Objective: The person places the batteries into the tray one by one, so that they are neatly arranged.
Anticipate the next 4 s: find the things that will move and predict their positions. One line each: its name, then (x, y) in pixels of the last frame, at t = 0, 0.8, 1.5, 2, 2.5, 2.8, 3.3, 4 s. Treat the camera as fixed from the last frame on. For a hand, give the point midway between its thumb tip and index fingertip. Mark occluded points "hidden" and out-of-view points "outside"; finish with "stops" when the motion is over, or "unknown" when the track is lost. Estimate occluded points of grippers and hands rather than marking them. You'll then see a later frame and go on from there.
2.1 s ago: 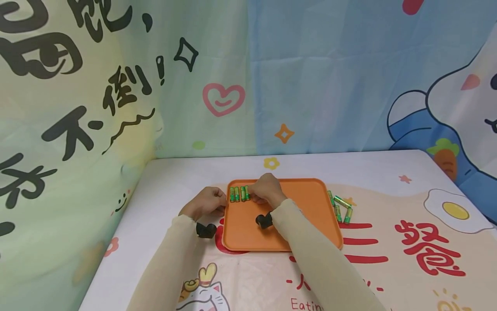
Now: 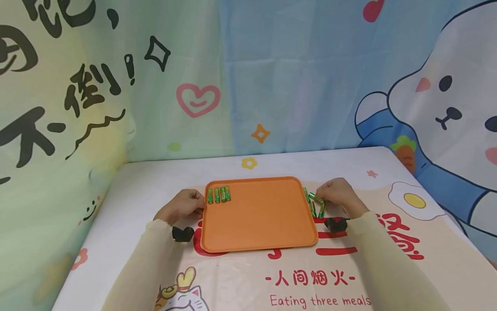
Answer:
green battery: (317, 199) (313, 192) (284, 188) (261, 190) (244, 190) (237, 190) (232, 190) (232, 192)
right hand: (321, 196) (318, 195) (289, 187) (267, 190) (250, 190) (244, 190) (240, 190) (244, 190)

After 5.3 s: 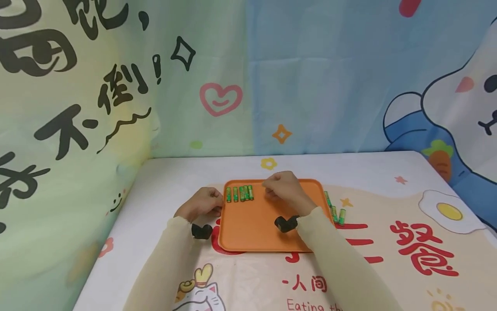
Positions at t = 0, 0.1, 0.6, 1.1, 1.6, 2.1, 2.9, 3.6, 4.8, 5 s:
green battery: (342, 217) (342, 217) (342, 217) (342, 217) (346, 218) (339, 214) (305, 201) (273, 192) (256, 191) (256, 192)
right hand: (270, 184) (278, 185) (329, 195) (346, 212) (348, 218) (343, 213) (310, 200) (280, 193) (263, 190) (263, 189)

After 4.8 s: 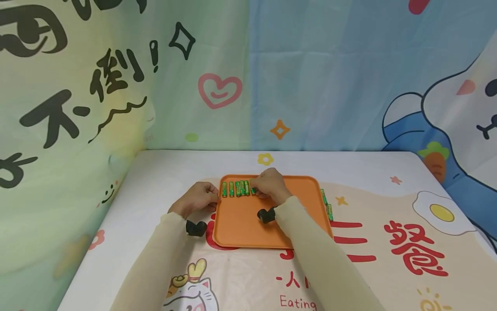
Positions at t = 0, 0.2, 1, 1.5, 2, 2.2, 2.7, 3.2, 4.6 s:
green battery: (330, 212) (330, 212) (330, 212) (330, 212) (330, 212) (330, 212) (330, 212) (331, 214) (315, 204)
right hand: (260, 186) (260, 186) (260, 187) (261, 187) (273, 187) (286, 188) (328, 199) (335, 209) (318, 201)

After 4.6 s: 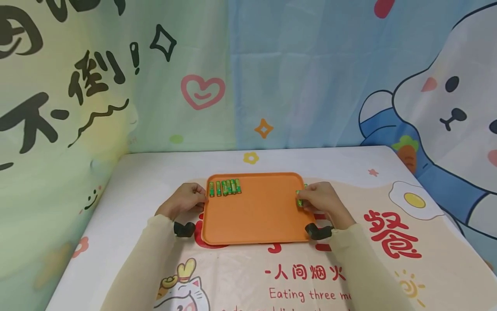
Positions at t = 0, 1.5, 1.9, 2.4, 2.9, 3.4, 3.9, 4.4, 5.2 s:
green battery: (299, 199) (255, 186) (248, 184) (243, 185) stops
right hand: (302, 195) (261, 184) (252, 181) (248, 182) (251, 181) (249, 182) (250, 182) (251, 183) (294, 180)

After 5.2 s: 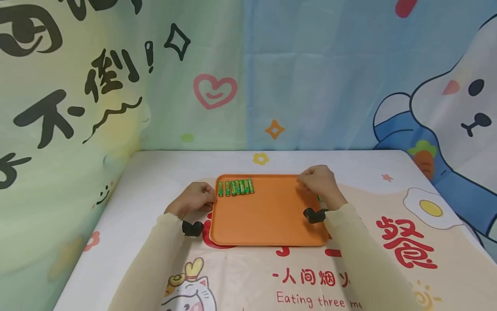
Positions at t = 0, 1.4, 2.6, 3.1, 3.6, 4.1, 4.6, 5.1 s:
green battery: (319, 197) (319, 194) (287, 186) (268, 184) (260, 184) (256, 184) stops
right hand: (305, 182) (326, 195) (291, 187) (274, 185) (263, 183) stops

